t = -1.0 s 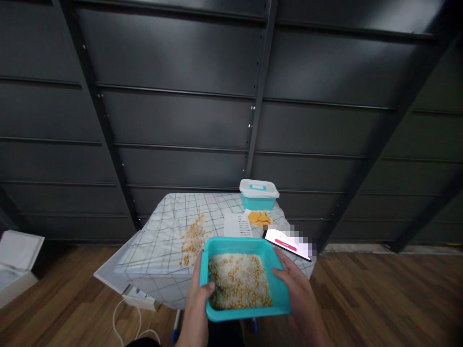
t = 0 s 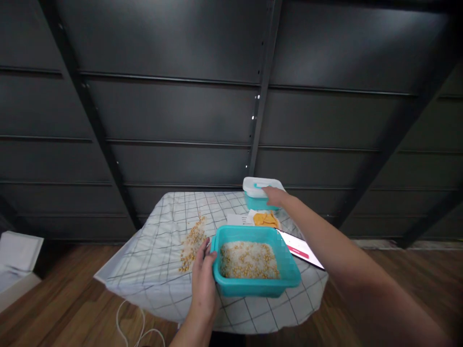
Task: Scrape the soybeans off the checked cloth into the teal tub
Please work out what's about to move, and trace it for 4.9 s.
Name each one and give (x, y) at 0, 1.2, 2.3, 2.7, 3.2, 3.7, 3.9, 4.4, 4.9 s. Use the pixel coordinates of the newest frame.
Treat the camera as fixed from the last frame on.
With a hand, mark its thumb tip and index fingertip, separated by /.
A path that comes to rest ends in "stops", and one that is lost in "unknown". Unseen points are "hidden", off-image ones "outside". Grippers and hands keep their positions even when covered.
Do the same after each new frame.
teal tub with rice and soybeans: (255, 262) (249, 285) (254, 284) (255, 285) (252, 281) (254, 281) (255, 279) (249, 282) (255, 288)
white lid with teal handle: (263, 185) (252, 253) (256, 253) (253, 251) (245, 246) (245, 247) (246, 248) (247, 249) (252, 249)
left hand: (215, 253)/(211, 240) (219, 245)/(218, 236) (221, 248)/(219, 246) (219, 251)/(219, 241) (222, 246)/(215, 230) (284, 292)/(278, 268) (289, 300)/(284, 276) (222, 238)/(221, 236) (224, 243)/(223, 234)
right hand: (268, 199)/(263, 188) (262, 296)/(255, 274) unknown

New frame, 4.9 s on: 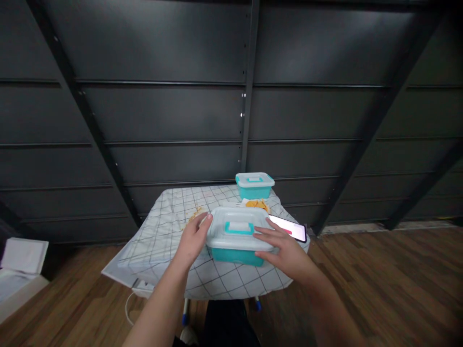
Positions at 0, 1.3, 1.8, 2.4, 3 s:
teal tub with rice and soybeans: (239, 250) (239, 228) (240, 231) (241, 240) (236, 241)
white lid with teal handle: (241, 227) (215, 196) (237, 209) (240, 224) (238, 223)
left hand: (214, 218)/(214, 214) (205, 216)/(202, 211) (229, 227)/(228, 218) (234, 242)/(234, 232) (201, 214)/(209, 213)
right hand: (256, 252)/(252, 235) (267, 226)/(262, 212) (272, 218)/(266, 211) (262, 220)/(260, 215) (261, 221)/(260, 215)

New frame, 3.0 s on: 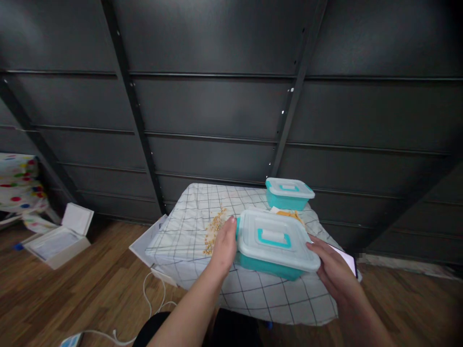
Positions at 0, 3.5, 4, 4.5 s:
teal tub with rice and soybeans: (273, 259) hidden (256, 229) (263, 237)
white lid with teal handle: (276, 238) hidden (252, 203) (265, 213)
teal tub with soybeans: (287, 200) (262, 242) (257, 247) (257, 247)
white lid with teal handle: (289, 188) (265, 224) hidden hidden
right hand: (306, 242)/(302, 233) (284, 225)/(281, 227) (300, 184)/(277, 191) (303, 210)/(292, 197)

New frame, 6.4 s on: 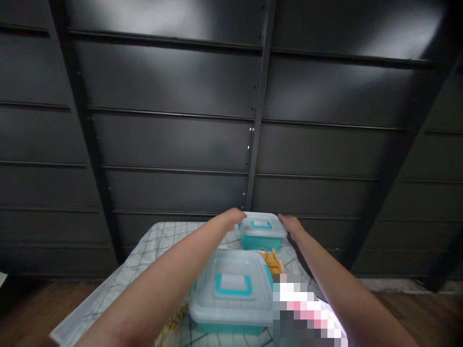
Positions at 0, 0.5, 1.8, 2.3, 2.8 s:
teal tub with soybeans: (231, 318) (236, 301) outside outside outside
white lid with teal handle: (233, 285) (234, 278) outside outside outside
right hand: (274, 215)/(274, 216) (238, 342)/(229, 295) outside unknown

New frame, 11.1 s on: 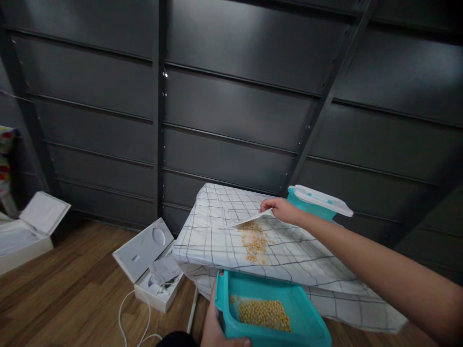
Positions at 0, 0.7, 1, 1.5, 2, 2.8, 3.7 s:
teal tub with soybeans: (269, 312) (272, 320) (273, 320) (278, 317) (273, 315) (281, 319) hidden
white slotted scraper card: (252, 219) (262, 236) (268, 244) (258, 229) (229, 217) (273, 254) (269, 208)
pile of loose soybeans and rice: (254, 242) (257, 249) (261, 260) (268, 251) stops
left hand: (240, 343)/(229, 280) (245, 346)/(229, 280) (248, 345)/(227, 278) outside/(227, 275) outside/(224, 273) outside/(228, 275) unknown
right hand: (273, 213)/(263, 215) (291, 232)/(275, 232) (292, 235)/(280, 238) (283, 217)/(269, 220) (251, 212)/(236, 212) (284, 230)/(277, 240) (290, 211)/(282, 210)

